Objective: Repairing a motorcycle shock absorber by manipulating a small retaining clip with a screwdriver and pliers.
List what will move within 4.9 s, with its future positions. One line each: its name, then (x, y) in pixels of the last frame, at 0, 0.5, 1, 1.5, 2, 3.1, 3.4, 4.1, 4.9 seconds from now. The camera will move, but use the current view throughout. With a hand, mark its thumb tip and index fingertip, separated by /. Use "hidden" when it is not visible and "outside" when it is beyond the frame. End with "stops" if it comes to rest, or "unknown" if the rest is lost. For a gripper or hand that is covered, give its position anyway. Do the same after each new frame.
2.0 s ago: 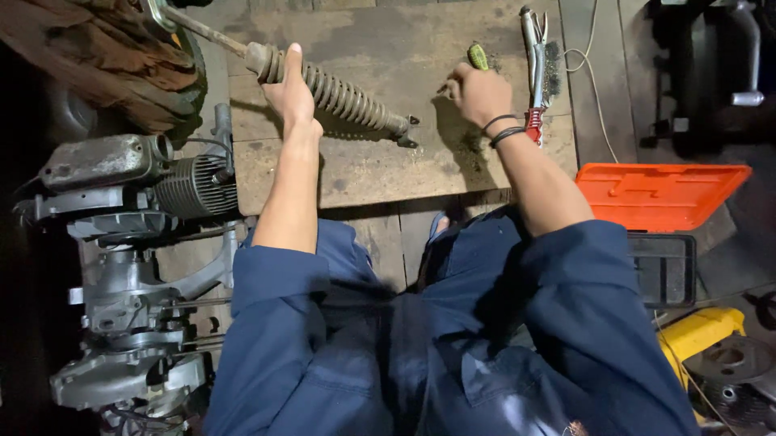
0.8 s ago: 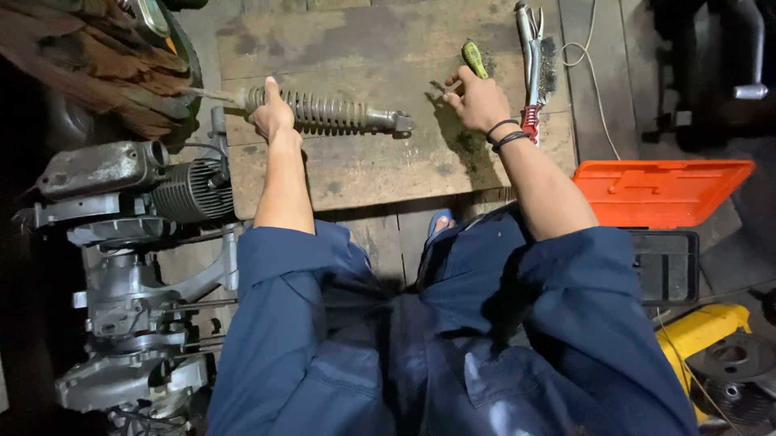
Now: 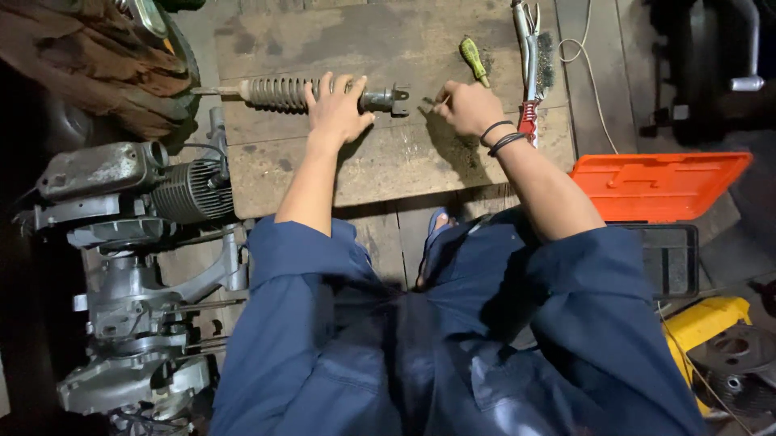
small thin metal tool: (432, 102) (402, 111) (409, 106) (408, 110) (403, 112) (410, 105) (407, 113) (401, 97) (403, 100)
right hand: (434, 107)/(445, 105) (410, 102)/(407, 104) (416, 99)/(421, 112) (415, 105)/(417, 115) (409, 112)/(415, 116) (417, 104)/(417, 114) (414, 106)/(414, 116) (406, 97)/(410, 98) (410, 99)/(412, 109)

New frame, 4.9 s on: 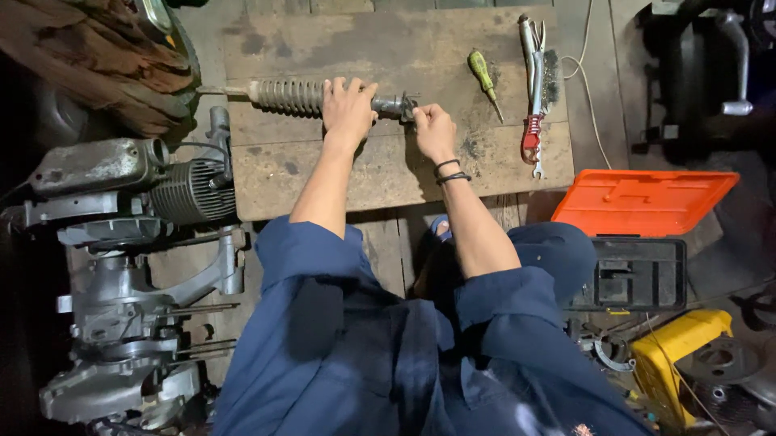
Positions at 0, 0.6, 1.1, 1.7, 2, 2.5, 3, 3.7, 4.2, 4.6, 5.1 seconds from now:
small thin metal tool: (410, 110) (409, 114) (414, 117) (419, 115) (419, 121) (411, 122) (417, 119) (417, 118) (410, 127) (426, 128) (412, 119)
left hand: (375, 114)/(374, 86) (374, 114)/(374, 89) (370, 115)/(371, 92) (364, 110)/(371, 91) (365, 116)/(369, 97) stops
right hand: (417, 109)/(418, 119) (412, 118)/(418, 121) (420, 117)/(431, 127) (427, 116)/(437, 126) (426, 115)/(438, 130) (411, 124)/(424, 136) (424, 119)/(427, 122) (421, 117)/(428, 122) (408, 138)/(418, 140) (434, 127)/(438, 121) (415, 122)/(421, 126)

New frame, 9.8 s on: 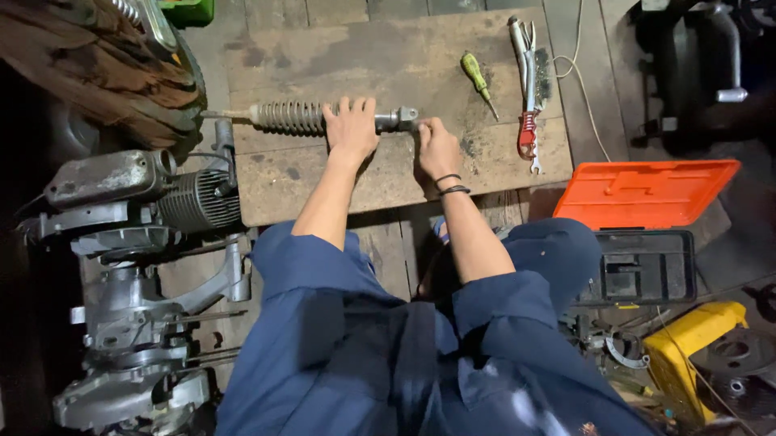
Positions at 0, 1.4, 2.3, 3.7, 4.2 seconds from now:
coil-spring shock absorber: (309, 117) (306, 157) stops
small thin metal tool: (417, 126) (431, 130) (412, 143) (412, 141) (405, 144)
left hand: (371, 133)/(370, 112) (389, 150)/(379, 135) stops
right hand: (423, 126)/(422, 125) (442, 129)/(442, 127) (416, 147)/(417, 145) (417, 142)/(423, 146) (410, 148)/(409, 145)

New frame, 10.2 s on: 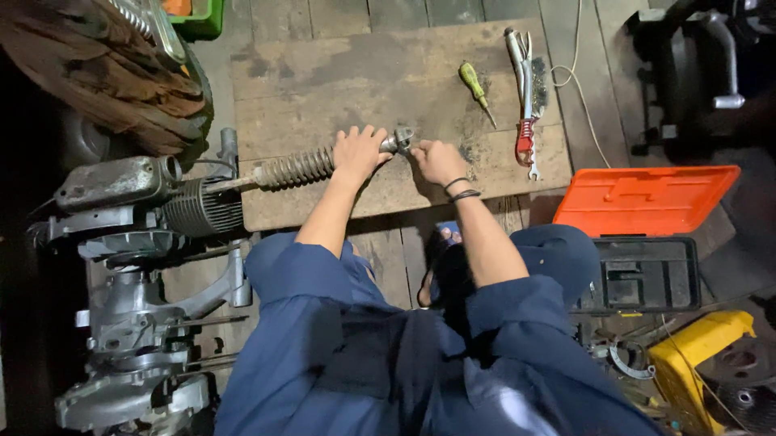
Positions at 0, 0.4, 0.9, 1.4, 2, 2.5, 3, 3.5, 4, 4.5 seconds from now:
small thin metal tool: (409, 150) (416, 143) (419, 139) (415, 141) (422, 144) (414, 148) (437, 130) (430, 127) (428, 122) (398, 143)
left hand: (389, 156)/(379, 141) (391, 156)/(381, 141) (391, 155)/(382, 141) (392, 156)/(382, 142) (392, 157)/(382, 142) (391, 156)/(382, 142) (388, 156)/(380, 141) (386, 151)/(378, 129) (374, 161)/(370, 139) (367, 166)/(370, 149)
right hand: (415, 151)/(417, 152) (422, 145)/(422, 143) (424, 140)/(430, 144) (419, 145)/(425, 146) (427, 148)/(434, 149) (418, 151)/(423, 153) (447, 130)/(450, 129) (443, 132)/(446, 127) (440, 133)/(443, 121) (408, 151)/(407, 143)

